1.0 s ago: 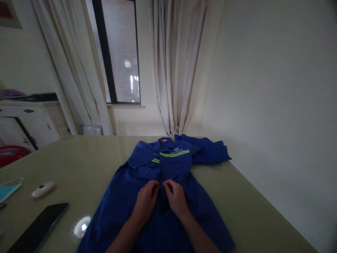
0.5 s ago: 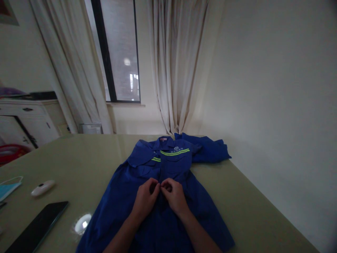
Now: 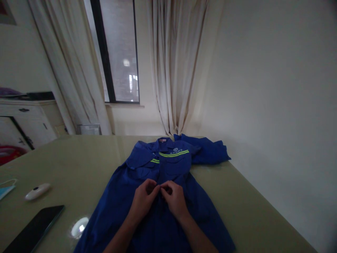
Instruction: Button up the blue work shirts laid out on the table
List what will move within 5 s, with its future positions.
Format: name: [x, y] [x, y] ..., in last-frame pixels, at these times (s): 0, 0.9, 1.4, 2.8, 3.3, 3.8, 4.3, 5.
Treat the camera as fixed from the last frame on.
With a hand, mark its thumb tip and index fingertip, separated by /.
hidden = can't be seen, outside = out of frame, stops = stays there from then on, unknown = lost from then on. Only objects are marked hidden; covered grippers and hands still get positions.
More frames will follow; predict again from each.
blue work shirt with reflective stripes: [158, 186] [158, 185] [159, 193] [162, 189] [159, 191] stops
left hand: [158, 186]/[157, 186] [155, 185]/[158, 189] [151, 204]/[154, 205] [156, 178]/[158, 177] [159, 183]/[163, 183] stops
right hand: [160, 188]/[159, 189] [163, 186]/[159, 184] [164, 190]/[166, 196] [170, 174]/[166, 178] [164, 188]/[163, 177] [165, 181]/[164, 179] [164, 185]/[160, 180] [164, 183]/[161, 182]

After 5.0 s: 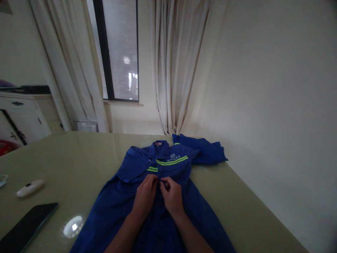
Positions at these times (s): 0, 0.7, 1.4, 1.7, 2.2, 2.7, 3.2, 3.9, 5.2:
blue work shirt with reflective stripes: [158, 191] [158, 191] [158, 192] [158, 191] [158, 189] [158, 191] [158, 190] [155, 198] [157, 195]
left hand: [155, 181]/[159, 182] [156, 183]/[159, 183] [156, 182]/[159, 182] [156, 182]/[160, 181] [159, 179]/[160, 180] [157, 182]/[158, 180] [157, 181]/[159, 182] [145, 191]/[146, 190] [156, 177]/[156, 175]
right hand: [161, 182]/[158, 181] [161, 180]/[159, 181] [164, 178]/[161, 177] [162, 182]/[158, 179] [162, 182]/[158, 181] [162, 181]/[161, 182] [163, 180]/[159, 177] [158, 187]/[161, 192] [165, 178]/[163, 185]

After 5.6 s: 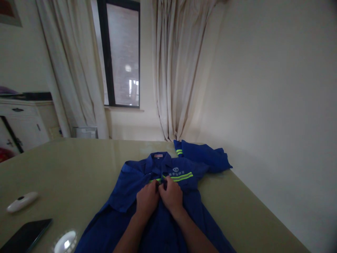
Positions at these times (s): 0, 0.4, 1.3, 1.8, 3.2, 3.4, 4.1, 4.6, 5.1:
left hand: [157, 187]/[158, 188] [158, 181]/[159, 183] [158, 182]/[160, 184] [157, 180]/[159, 182] [158, 181]/[159, 183] [156, 182]/[158, 184] [158, 185]/[161, 181] [157, 183]/[159, 183] [108, 182]/[112, 176]

